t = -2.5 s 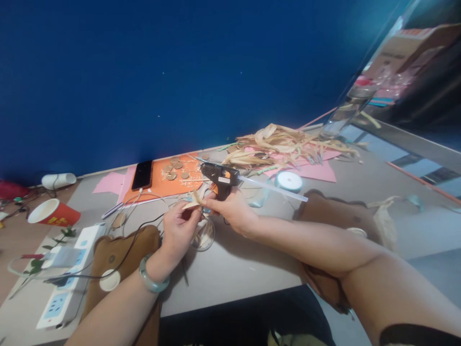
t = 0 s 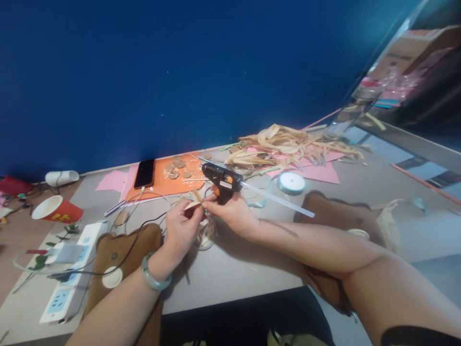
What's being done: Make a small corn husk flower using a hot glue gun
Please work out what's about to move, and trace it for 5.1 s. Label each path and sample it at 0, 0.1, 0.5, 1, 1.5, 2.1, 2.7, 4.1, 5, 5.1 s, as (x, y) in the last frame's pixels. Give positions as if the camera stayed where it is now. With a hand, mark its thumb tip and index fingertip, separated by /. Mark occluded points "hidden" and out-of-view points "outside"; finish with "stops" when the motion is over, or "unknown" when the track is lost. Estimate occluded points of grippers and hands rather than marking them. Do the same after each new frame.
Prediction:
black hot glue gun: (222, 178) (222, 178) (222, 178) (222, 180) (222, 180) (221, 178) (218, 181) (220, 178) (223, 189) (223, 189)
small corn husk flower: (197, 202) (197, 202) (198, 203) (198, 204) (198, 204) (195, 198) (187, 193) (156, 179) (170, 181) (170, 181)
left hand: (202, 207)/(201, 209) (202, 207)/(202, 208) (203, 207)/(200, 214) (201, 209)/(199, 218) (201, 209)/(198, 217) (203, 205)/(201, 208) (196, 201)/(194, 206) (169, 187)/(167, 191) (182, 190)/(178, 194) (181, 190)/(178, 194)
right hand: (204, 203)/(209, 199) (204, 203)/(209, 200) (205, 202)/(208, 202) (204, 203)/(208, 203) (205, 202)/(209, 205) (203, 204)/(206, 195) (198, 207)/(206, 204) (228, 184)/(225, 174) (208, 219)/(218, 226) (203, 221)/(215, 229)

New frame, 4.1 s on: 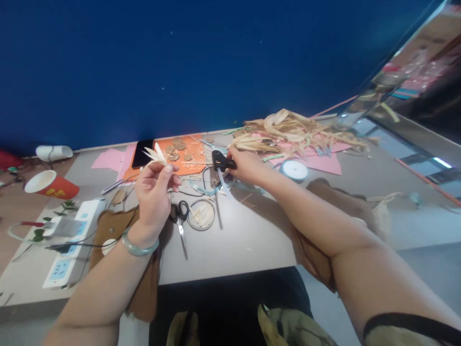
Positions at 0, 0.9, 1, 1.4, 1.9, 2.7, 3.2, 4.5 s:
small corn husk flower: (158, 157) (172, 160) (172, 160) (173, 161) (173, 161) (174, 160) (175, 162) (201, 186)
left hand: (171, 166)/(168, 170) (184, 170)/(180, 175) (184, 170)/(180, 174) (184, 170)/(180, 175) (185, 170)/(180, 174) (184, 170)/(180, 175) (186, 171)/(182, 176) (202, 194)/(202, 196)
right hand: (231, 169)/(228, 159) (209, 201)/(218, 209) (204, 204)/(215, 212) (203, 214)/(203, 215) (195, 212)/(202, 216) (203, 216)/(191, 218) (201, 199)/(197, 194) (211, 181)/(211, 187)

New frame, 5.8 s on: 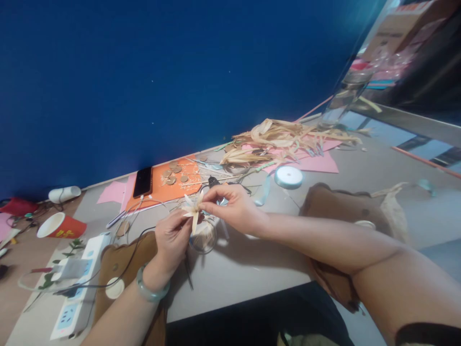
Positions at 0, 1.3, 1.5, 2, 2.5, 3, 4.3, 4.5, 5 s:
black hot glue gun: (217, 183) (217, 183) (217, 183) (217, 183) (218, 188) (218, 162) (208, 196) stops
small corn husk flower: (193, 209) (193, 206) (194, 206) (190, 202) (177, 193) (171, 190) (172, 195) stops
corn husk petal: (195, 220) (191, 218) (191, 218) (188, 213) (173, 201) (167, 200) (168, 203) stops
left hand: (196, 218)/(199, 217) (199, 215)/(199, 221) (199, 214)/(200, 219) (196, 210)/(195, 218) (184, 201)/(185, 204) (179, 197)/(182, 200) (181, 201)/(181, 211) stops
right hand: (200, 205)/(201, 208) (199, 204)/(203, 207) (197, 205)/(202, 208) (199, 195)/(200, 196) (228, 192)/(223, 187) (217, 173)/(218, 169) (205, 208)/(206, 209) stops

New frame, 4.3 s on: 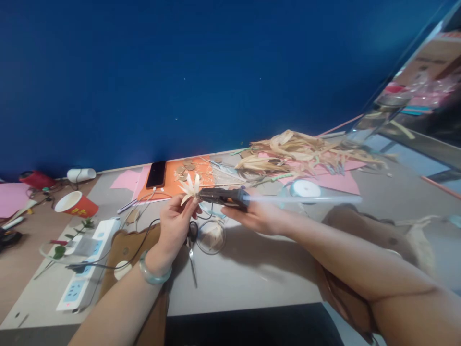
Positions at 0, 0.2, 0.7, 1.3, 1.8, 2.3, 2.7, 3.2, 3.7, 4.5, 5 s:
black hot glue gun: (225, 197) (226, 197) (225, 198) (226, 198) (227, 196) (225, 200) (241, 181) (234, 183) (233, 187) (246, 186) (246, 186)
small corn husk flower: (191, 190) (191, 190) (191, 191) (191, 191) (192, 190) (190, 190) (190, 189) (190, 188) (197, 195) (209, 204) (211, 205)
corn husk petal: (186, 198) (186, 198) (187, 200) (187, 200) (187, 200) (186, 200) (187, 200) (186, 199) (191, 204) (207, 216) (215, 216)
left hand: (199, 198)/(197, 207) (199, 197)/(197, 205) (200, 196)/(197, 207) (200, 197)/(197, 208) (199, 197)/(198, 203) (198, 197)/(196, 207) (197, 197)/(198, 201) (197, 198)/(197, 201) (204, 203)/(204, 208) (216, 212)/(210, 215) (211, 214)/(210, 217)
right hand: (222, 209)/(221, 210) (222, 209)/(222, 210) (222, 207)/(222, 208) (222, 208)/(229, 211) (224, 206)/(226, 208) (222, 210)/(226, 212) (233, 188)/(236, 191) (246, 188)/(240, 179) (239, 193)/(232, 185) (216, 205)/(218, 208) (216, 205)/(219, 213)

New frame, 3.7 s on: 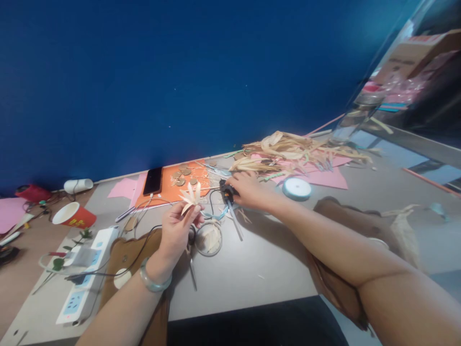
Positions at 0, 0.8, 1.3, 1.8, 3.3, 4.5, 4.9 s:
small corn husk flower: (192, 199) (204, 207) (205, 208) (205, 210) (207, 207) (205, 211) (209, 214)
corn husk petal: (187, 208) (202, 218) (210, 218) (212, 220) (213, 216) (209, 223) hidden
left hand: (199, 206)/(199, 211) (211, 214)/(206, 217) (207, 216)/(205, 219) (208, 217)/(207, 220) (209, 216)/(210, 220) (206, 219)/(208, 223) (207, 223)/(212, 222)
right hand: (234, 194)/(227, 187) (210, 207)/(212, 210) (210, 207)/(214, 214) (212, 210)/(212, 215) (212, 210)/(213, 212) (217, 226)/(214, 214) (215, 215)/(217, 216)

